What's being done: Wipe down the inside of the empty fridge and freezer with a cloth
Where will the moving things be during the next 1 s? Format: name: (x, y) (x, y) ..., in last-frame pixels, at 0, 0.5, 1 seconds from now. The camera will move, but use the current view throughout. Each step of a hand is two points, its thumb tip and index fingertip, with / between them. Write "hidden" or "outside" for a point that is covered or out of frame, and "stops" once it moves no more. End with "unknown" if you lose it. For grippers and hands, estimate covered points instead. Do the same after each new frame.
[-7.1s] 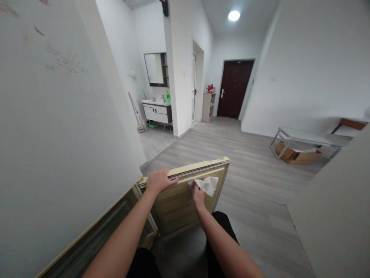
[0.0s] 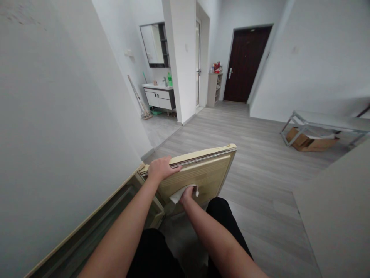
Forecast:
white cloth: (183, 194) (221, 183) (195, 193)
right hand: (196, 180)/(191, 179) (224, 177)/(218, 175) (195, 184)/(188, 181)

